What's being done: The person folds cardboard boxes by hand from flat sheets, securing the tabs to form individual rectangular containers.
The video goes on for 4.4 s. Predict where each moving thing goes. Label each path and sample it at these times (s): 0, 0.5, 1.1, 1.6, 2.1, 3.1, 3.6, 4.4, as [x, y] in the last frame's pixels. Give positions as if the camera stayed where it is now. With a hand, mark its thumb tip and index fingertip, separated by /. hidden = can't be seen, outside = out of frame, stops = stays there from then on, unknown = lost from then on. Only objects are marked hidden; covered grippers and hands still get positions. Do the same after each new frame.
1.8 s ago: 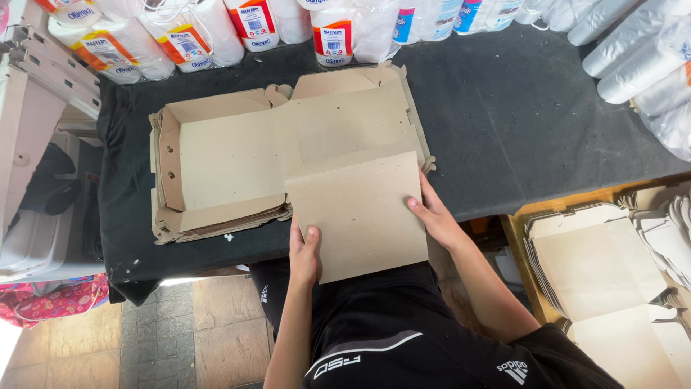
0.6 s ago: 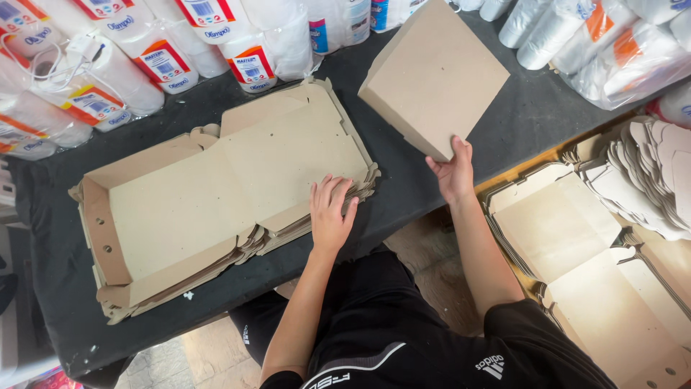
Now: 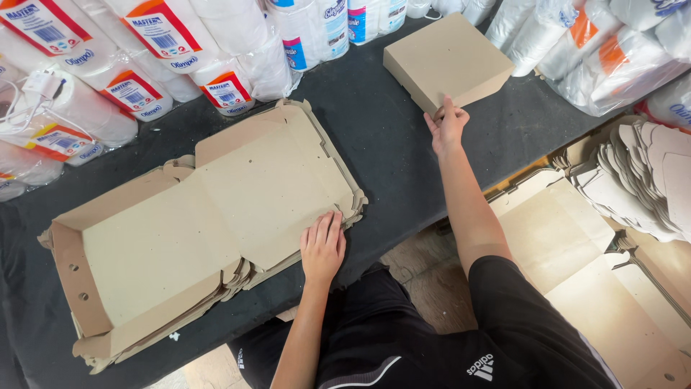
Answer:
brown cardboard box with dark specks: [207, 225] [207, 225] [207, 225] [207, 225] [206, 225] [216, 235] [235, 238] [235, 240]
left hand: [339, 229]/[339, 211] [341, 227]/[340, 209] [337, 228]/[338, 214] [322, 226]/[320, 224] [304, 237]/[302, 235] [317, 264]/[318, 259] [333, 296]/[332, 291] [336, 307]/[329, 297]
right hand: [449, 97]/[453, 109] [425, 98]/[440, 104] [411, 132]/[418, 128] [379, 185]/[383, 177] [344, 215]/[343, 192] [331, 209]/[329, 176] [336, 152]/[326, 149] [334, 155]/[329, 156]

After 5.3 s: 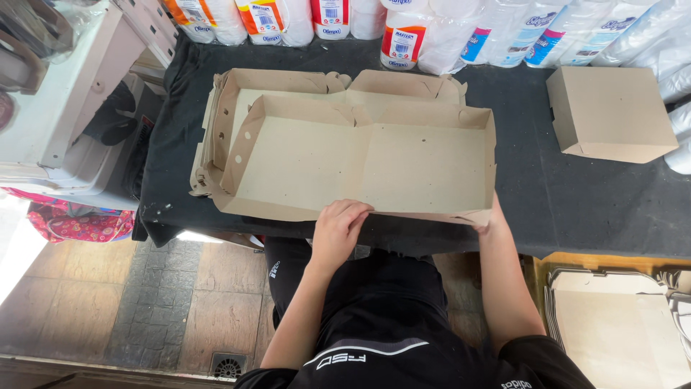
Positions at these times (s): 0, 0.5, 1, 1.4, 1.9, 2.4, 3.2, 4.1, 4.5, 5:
brown cardboard box with dark specks: [358, 162] [377, 162] [370, 159] [373, 162] [374, 156] [378, 140] [384, 137] [391, 135] [392, 135] [389, 145]
left hand: [366, 213]/[373, 210] [373, 215]/[373, 198] [321, 215]/[321, 211] [333, 212]/[332, 201] [358, 205]/[357, 199] [329, 202]/[319, 197] [364, 180]/[358, 159] [379, 192]/[373, 168] [378, 194]/[372, 174] [382, 231]/[362, 211]
right hand: [467, 172]/[459, 162] [421, 201]/[414, 186] [408, 196]/[402, 182] [381, 194]/[371, 187] [372, 202]/[378, 188] [394, 187]/[388, 179] [386, 204]/[377, 199] [393, 177]/[386, 168] [386, 175]/[389, 160] [405, 108]/[406, 86]

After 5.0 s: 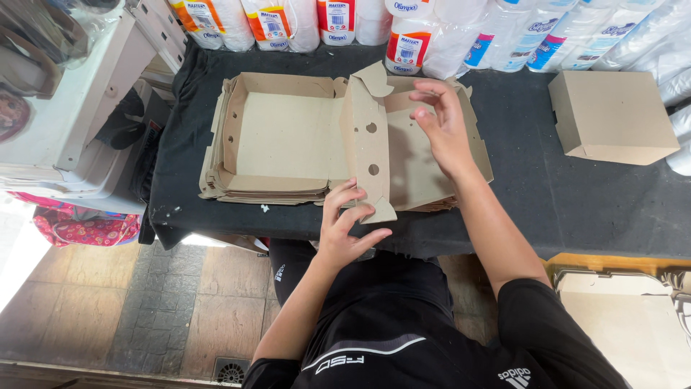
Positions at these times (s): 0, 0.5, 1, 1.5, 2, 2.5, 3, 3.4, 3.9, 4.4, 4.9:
brown cardboard box with dark specks: [397, 146] [399, 158] [395, 171] [400, 177] [398, 179] [395, 179] [394, 179] [386, 183] [366, 188] [355, 172] [360, 143]
left hand: [393, 229]/[373, 209] [377, 244]/[368, 250] [384, 210]/[362, 202] [358, 201]/[385, 164] [358, 210]/[374, 181] [354, 206]/[362, 179] [352, 206]/[359, 179] [336, 210]/[342, 185] [289, 221]/[303, 196] [284, 200]/[256, 189] [253, 202]/[243, 213]
right hand: [416, 107]/[416, 86] [390, 95]/[371, 64] [360, 123]/[347, 108] [356, 132]/[347, 115] [356, 128]/[351, 120] [357, 146]/[351, 128] [358, 150]/[354, 129] [359, 129]/[351, 115] [357, 138]/[346, 127] [376, 103]/[370, 97] [422, 70]/[415, 70]

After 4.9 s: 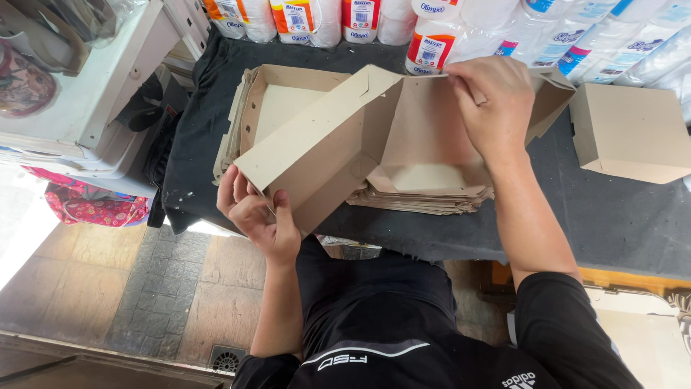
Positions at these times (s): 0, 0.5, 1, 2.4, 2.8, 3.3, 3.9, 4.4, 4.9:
brown cardboard box with dark specks: [389, 140] [386, 150] [385, 151] [382, 154] [383, 154] [388, 155] [388, 149] [399, 149] [405, 155]
left hand: [278, 192]/[267, 202] [323, 208]/[317, 196] [327, 209]/[321, 196] [321, 211]/[314, 196] [310, 212]/[310, 200] [354, 212]/[340, 202] [348, 213]/[335, 193] [349, 220]/[299, 190] [355, 251]/[315, 200]
right hand: [455, 72]/[449, 72] [431, 110]/[419, 103] [387, 123]/[372, 98] [374, 107]/[369, 103] [377, 107]/[367, 101] [374, 109]/[377, 104] [384, 105]/[390, 97] [524, 77]/[520, 62] [497, 142]/[485, 135]

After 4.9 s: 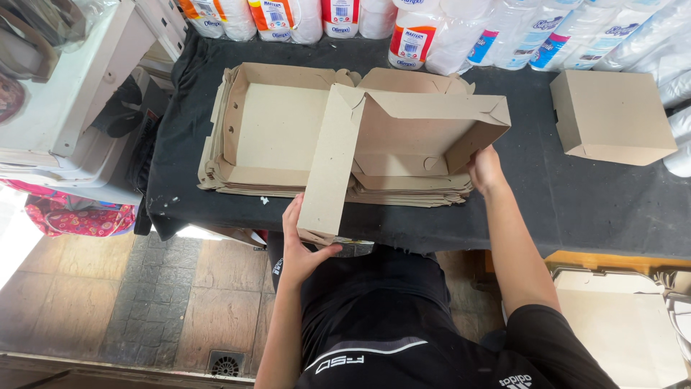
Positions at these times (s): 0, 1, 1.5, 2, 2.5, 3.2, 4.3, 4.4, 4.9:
brown cardboard box with dark specks: [389, 149] [353, 144] [369, 135] [365, 138] [379, 150] [541, 130] [649, 101] [648, 100] [641, 105]
left hand: [343, 249]/[299, 199] [364, 211]/[324, 177] [381, 218]/[364, 175] [379, 211]/[330, 179] [357, 194]/[335, 179] [467, 203]/[474, 184] [464, 205]/[472, 199] stops
right hand: [479, 133]/[467, 126] [393, 184]/[383, 159] [375, 218]/[390, 172] [380, 224]/[373, 207] [395, 227]/[400, 223] [528, 198]/[526, 198] [630, 131]/[626, 146] [628, 129]/[624, 146] [577, 147]/[592, 148]

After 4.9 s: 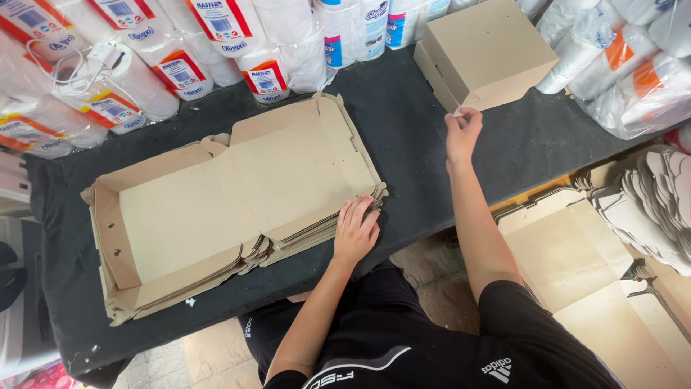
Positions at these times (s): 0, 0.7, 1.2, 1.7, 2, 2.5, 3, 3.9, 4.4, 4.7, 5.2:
unfolded brown cardboard box sheet: [238, 204] [238, 204] [237, 200] [234, 199] [235, 200] [232, 196] [235, 196] [223, 189] [225, 195] [243, 214] [250, 223]
left hand: [374, 218]/[378, 212] [343, 215]/[340, 208] [333, 207]/[335, 205] [308, 216]/[316, 210] [308, 208]/[307, 207] [309, 211]/[309, 206] [280, 224]/[281, 218] [242, 244]/[240, 239] [222, 249]/[228, 242] [233, 276]/[243, 272] [244, 284]/[253, 281]
right hand: [449, 116]/[462, 112] [379, 187]/[372, 180] [380, 194]/[374, 184] [365, 194]/[361, 185] [362, 180]/[362, 159] [323, 200]/[341, 156] [333, 184]/[344, 158] [325, 185]/[328, 159] [344, 184]/[340, 163] [369, 158]/[355, 151] [347, 132]/[336, 120]

